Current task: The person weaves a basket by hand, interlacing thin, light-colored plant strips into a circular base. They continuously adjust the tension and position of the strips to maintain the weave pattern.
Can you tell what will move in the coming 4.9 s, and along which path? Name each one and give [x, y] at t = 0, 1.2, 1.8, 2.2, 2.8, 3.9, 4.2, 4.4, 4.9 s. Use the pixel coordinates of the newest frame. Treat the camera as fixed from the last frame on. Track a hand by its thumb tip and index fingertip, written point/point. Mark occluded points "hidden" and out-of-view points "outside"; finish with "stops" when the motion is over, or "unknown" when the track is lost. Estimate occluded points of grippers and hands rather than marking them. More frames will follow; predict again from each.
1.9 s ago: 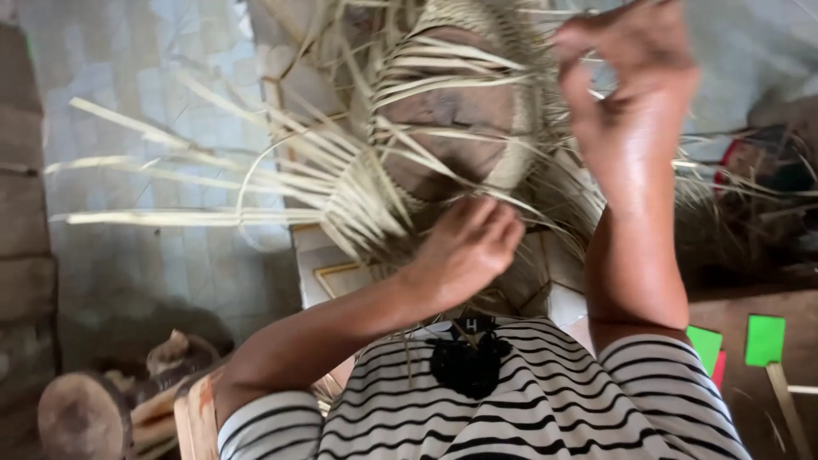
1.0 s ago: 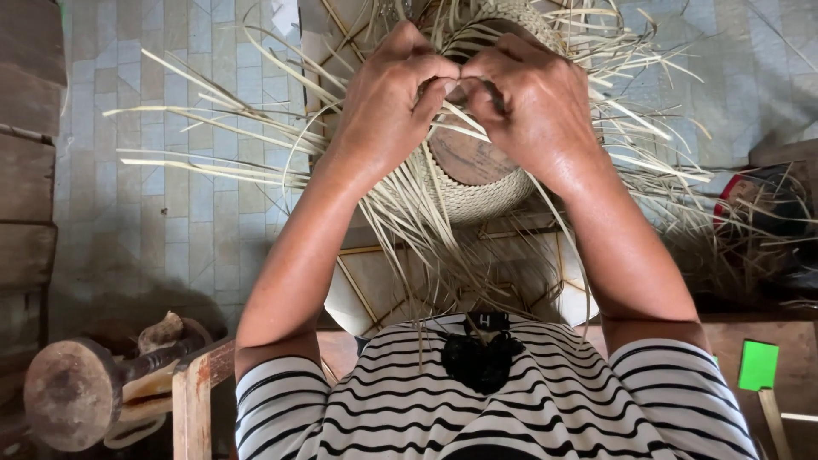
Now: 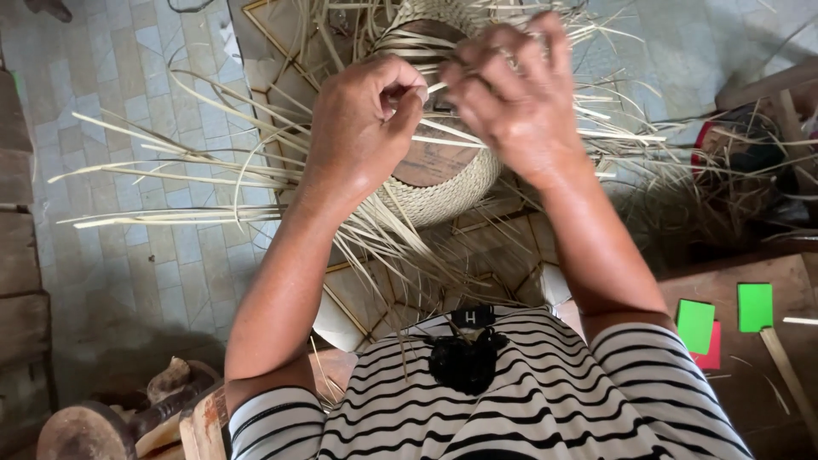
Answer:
woven straw basket on wooden mold: [432, 134] [435, 114] [390, 129] [387, 139] [414, 127] [415, 127] [422, 122] [418, 119] [397, 128]
left hand: [414, 93]/[423, 103] [432, 118]/[443, 111] [395, 154]/[398, 173] [351, 73]/[362, 86] [362, 84]/[363, 100] [382, 79]/[384, 96] [380, 85]/[387, 101] [391, 104]/[395, 121] [370, 109]/[380, 103]

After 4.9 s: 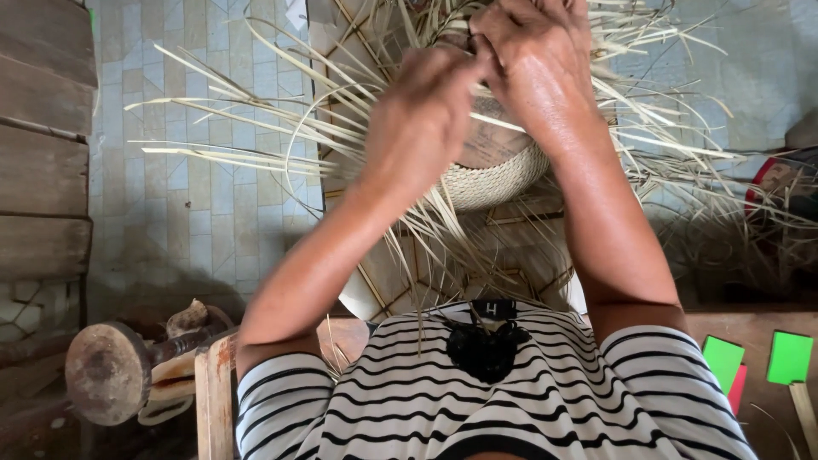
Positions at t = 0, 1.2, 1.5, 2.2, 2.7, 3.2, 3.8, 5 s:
left hand: [462, 85]/[475, 80] [463, 17]/[459, 17] [469, 26]/[468, 41] [483, 19]/[475, 31] [515, 19]/[516, 19] [512, 27]/[514, 19] [512, 30]/[500, 43] [495, 136]/[514, 82]
right hand: [489, 39]/[484, 27] [499, 39]/[477, 42] [583, 13]/[573, 43] unknown

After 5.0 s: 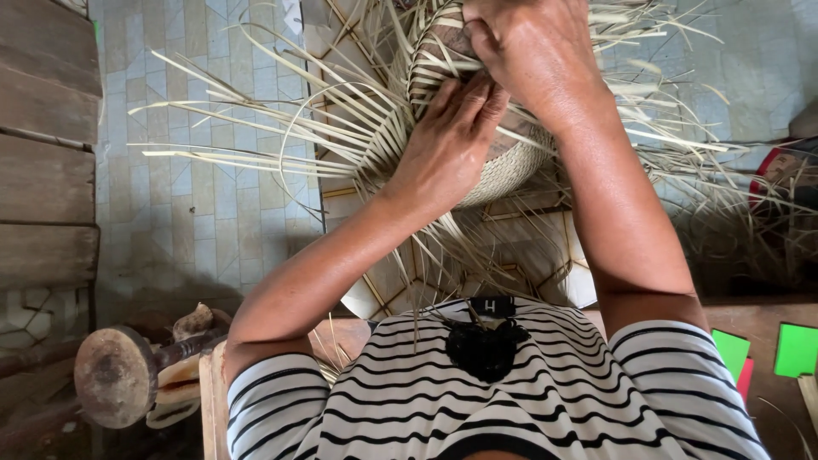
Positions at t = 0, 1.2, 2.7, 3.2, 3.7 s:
left hand: [489, 133]/[505, 78] [498, 14]/[508, 25] [494, 16]/[478, 26] [506, 16]/[510, 19] [501, 79]/[501, 65]
right hand: [489, 22]/[494, 38] [569, 23]/[574, 38] [531, 9]/[539, 10] [789, 12]/[769, 2] unknown

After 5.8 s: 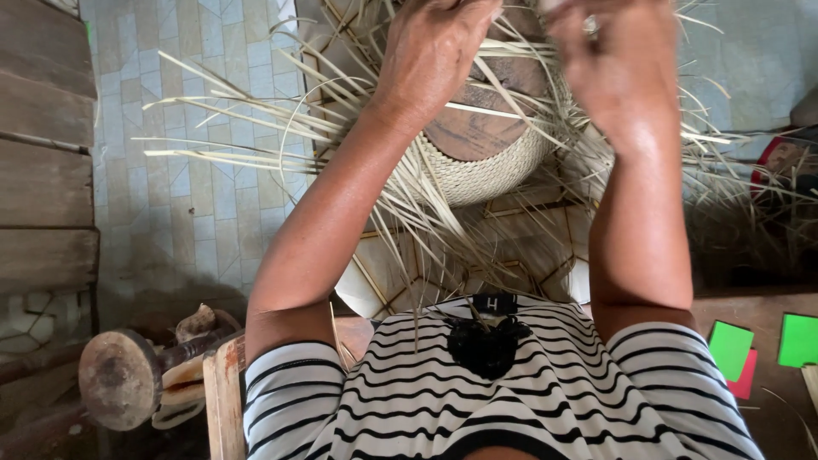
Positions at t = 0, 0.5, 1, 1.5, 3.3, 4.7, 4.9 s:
left hand: [492, 7]/outside [492, 7]/[484, 14] [487, 27]/[478, 49] [449, 17]/[465, 3] [470, 18]/[487, 6] outside outside
right hand: [570, 11]/[547, 33] [549, 20]/[530, 39] [725, 34]/[707, 40] [490, 20]/[482, 6] outside/[515, 3] unknown

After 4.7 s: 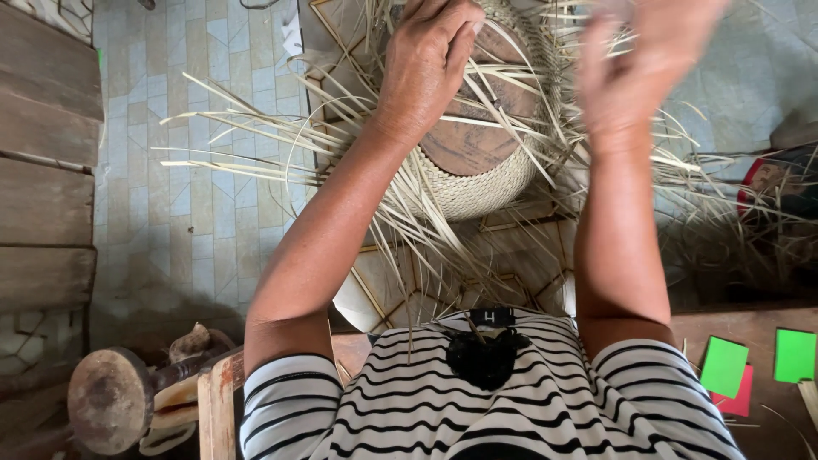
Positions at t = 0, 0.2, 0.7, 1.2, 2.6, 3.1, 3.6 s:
woven straw basket on wooden mold: [476, 115] [469, 114] [473, 113] [468, 119] [459, 120] [468, 113] [461, 112]

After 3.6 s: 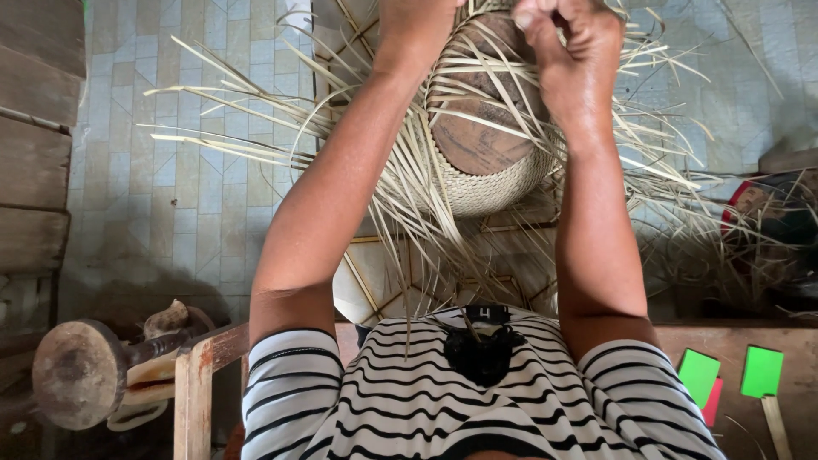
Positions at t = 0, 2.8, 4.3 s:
left hand: [358, 86]/[356, 96] [612, 205]/[605, 230] [436, 195]/[384, 178]
right hand: [521, 8]/[511, 15] outside [520, 107]/[534, 80]

